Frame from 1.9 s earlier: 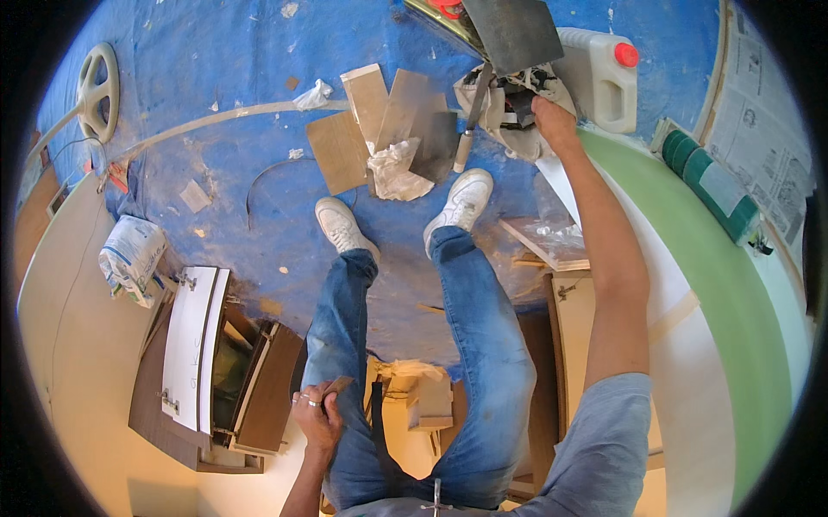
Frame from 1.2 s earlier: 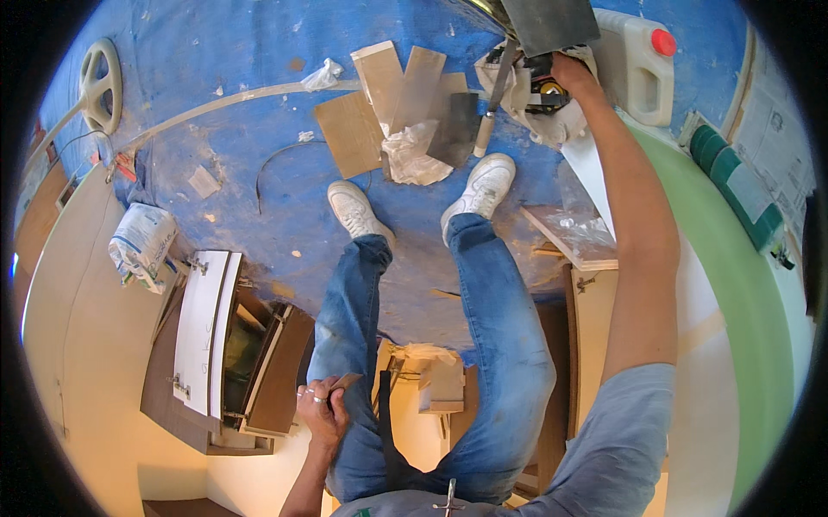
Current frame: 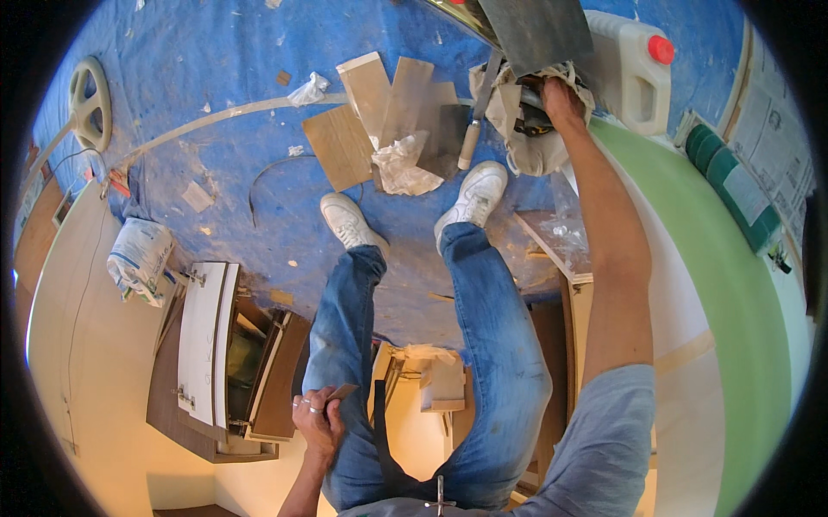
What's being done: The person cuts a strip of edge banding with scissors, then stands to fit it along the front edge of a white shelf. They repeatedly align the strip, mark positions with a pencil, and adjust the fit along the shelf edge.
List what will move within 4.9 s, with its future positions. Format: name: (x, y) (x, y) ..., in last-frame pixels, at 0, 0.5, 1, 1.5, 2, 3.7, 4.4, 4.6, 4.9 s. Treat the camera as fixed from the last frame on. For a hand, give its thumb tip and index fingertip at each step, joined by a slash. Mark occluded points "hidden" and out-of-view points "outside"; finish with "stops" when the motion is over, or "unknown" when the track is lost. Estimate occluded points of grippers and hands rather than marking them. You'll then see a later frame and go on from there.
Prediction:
brown wood-grain edge banding strip: (342, 392) (309, 341) (287, 387) (284, 415) (307, 509) (433, 497) (423, 501) stops
yellow pencil: hidden (527, 142) (465, 279) (383, 399) (311, 473) (414, 488) (404, 499) stops
left hand: (335, 396)/(332, 390) (338, 393)/(335, 387) (338, 387)/(335, 383) (284, 426)/(288, 418) (307, 513)/(312, 505) (449, 506)/(447, 505) (445, 503)/(443, 503) (447, 499)/(445, 498) (446, 493)/(443, 491)
right hand: (542, 83)/(549, 83) (521, 147)/(523, 157) (448, 294)/(448, 287) (369, 407)/(369, 373) (306, 476)/(289, 464) (419, 489)/(420, 486) (410, 499)/(408, 497) stops

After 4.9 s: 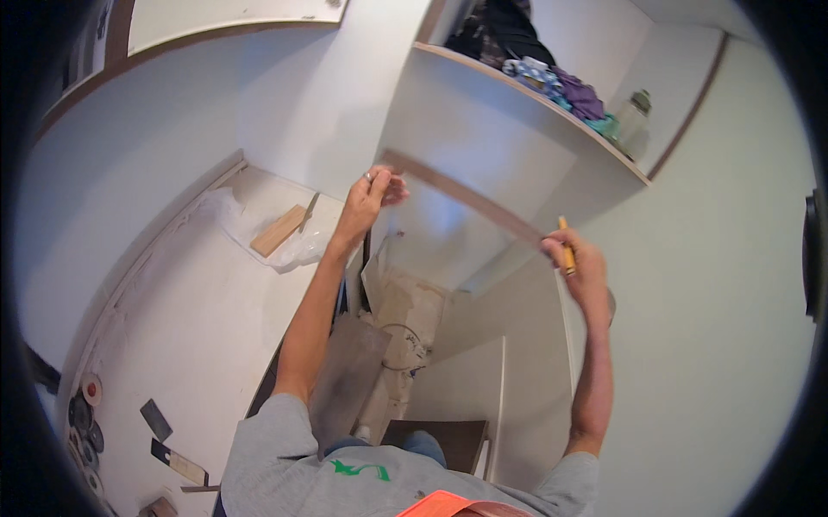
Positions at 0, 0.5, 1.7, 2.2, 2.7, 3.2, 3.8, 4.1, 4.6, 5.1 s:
brown wood-grain edge banding strip: (505, 220) (499, 110) (504, 76) (508, 78) (508, 78) (506, 77) (503, 76) stops
yellow pencil: (567, 247) (554, 130) (524, 85) (527, 83) (529, 85) (530, 87) (529, 86) (530, 86) (529, 87) (527, 72)
left hand: (383, 175)/(394, 179) (288, 271)/(284, 269) (428, 107)/(426, 100) (446, 61)/(431, 49) (448, 59)/(427, 47) (453, 60)/(421, 46) stops
right hand: (546, 243)/(553, 240) (536, 126)/(540, 132) (511, 78)/(514, 80) (512, 78)/(516, 79) (514, 80)/(518, 82) (515, 80)/(520, 82) (516, 82)/(520, 80) (518, 83)/(521, 81) (517, 84)/(523, 79) (520, 63)/(523, 56)

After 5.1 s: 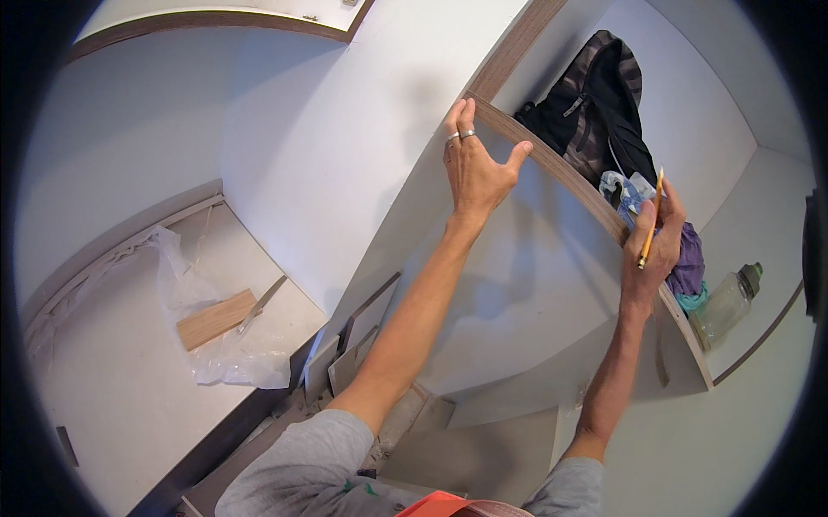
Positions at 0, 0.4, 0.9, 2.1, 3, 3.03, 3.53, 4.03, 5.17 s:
yellow pencil: (651, 220) (549, 148) (527, 134) stops
right hand: (646, 198)/(653, 185) (533, 129)/(529, 125) (509, 118)/(513, 123) (509, 121)/(514, 126) (510, 120)/(514, 127) (510, 120)/(514, 127) (513, 121)/(516, 127) (509, 122)/(513, 129) (507, 126)/(512, 133)

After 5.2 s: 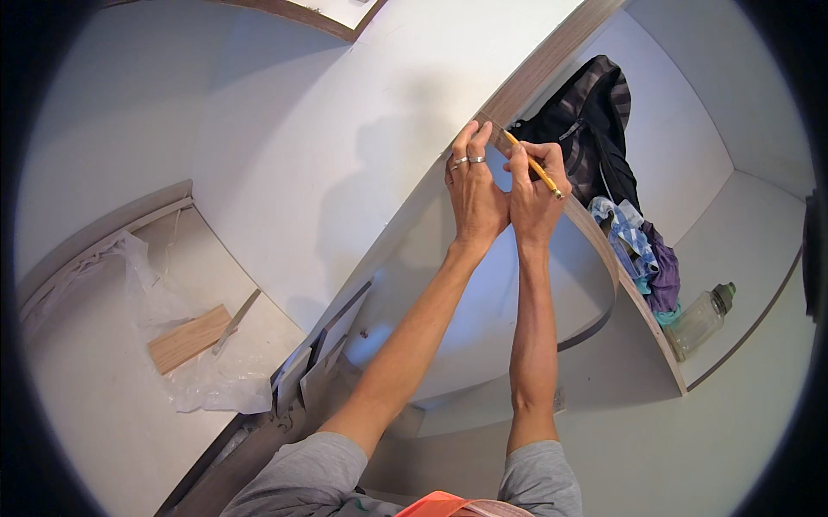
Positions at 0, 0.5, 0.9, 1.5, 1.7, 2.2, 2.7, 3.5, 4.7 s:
brown wood-grain edge banding strip: (591, 230) (591, 225) (593, 234) (588, 242) (601, 259) (620, 272) (621, 278) (614, 290) (632, 294)
yellow pencil: (533, 163) (559, 321) (582, 354) (590, 352) (621, 365) (655, 371) (652, 393) (624, 429) (660, 386)
left hand: (515, 168)/(487, 125) (530, 169)/(483, 120) (527, 167)/(478, 118) (520, 161)/(467, 111) (518, 160)/(465, 110) (519, 160)/(466, 110) (519, 160)/(467, 111) (516, 157)/(465, 109) (494, 138)/(439, 90)
right hand: (517, 147)/(520, 154) (566, 301)/(546, 286) (605, 349)/(597, 331) (610, 341)/(601, 330) (632, 348)/(627, 341) (658, 352)/(665, 340) (665, 386)/(672, 373) (620, 415)/(635, 389) (676, 371)/(666, 375)

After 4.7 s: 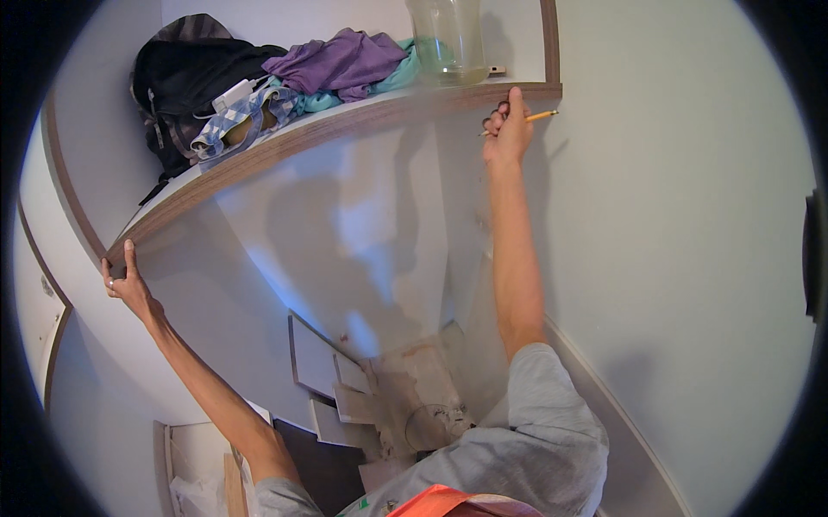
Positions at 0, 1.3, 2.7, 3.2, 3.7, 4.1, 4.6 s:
brown wood-grain edge banding strip: (310, 133) (310, 133) (324, 127) (329, 126) (313, 132) (296, 134) (304, 137)
yellow pencil: (521, 121) (550, 109) (545, 108) (547, 105) (546, 102) (568, 104) (560, 106)
left hand: (130, 239)/(105, 259) (132, 238)/(108, 255) (136, 236)/(102, 260) (132, 236)/(102, 261) (138, 234)/(117, 247) (149, 219)/(116, 257) (141, 226)/(110, 249)
right hand: (517, 89)/(513, 105) (557, 83)/(543, 89) (552, 82)/(533, 89) (554, 81)/(534, 82) (542, 80)/(527, 81) (560, 76)/(542, 76) (553, 81)/(544, 85)

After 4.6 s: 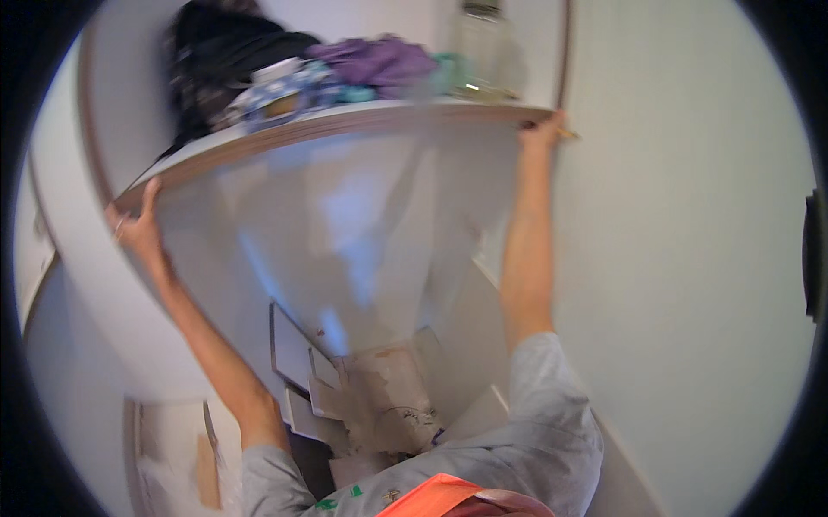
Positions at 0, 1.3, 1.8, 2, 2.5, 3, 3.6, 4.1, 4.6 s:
brown wood-grain edge banding strip: (336, 123) (393, 135) (410, 125) (405, 129) (401, 129) (409, 125) stops
yellow pencil: (559, 132) (549, 128) (550, 129) (548, 129) (556, 187) (556, 145) stops
left hand: (156, 179)/(115, 198) (534, 112)/(533, 97) (535, 109)/(521, 102) (536, 110)/(524, 104) (538, 110)/(528, 103) (535, 109)/(525, 104) stops
right hand: (556, 109)/(547, 111) (557, 113)/(541, 108) (558, 112)/(539, 113) (554, 111)/(536, 113) (571, 172)/(552, 166) (553, 129)/(556, 128) (547, 131)/(550, 130) stops

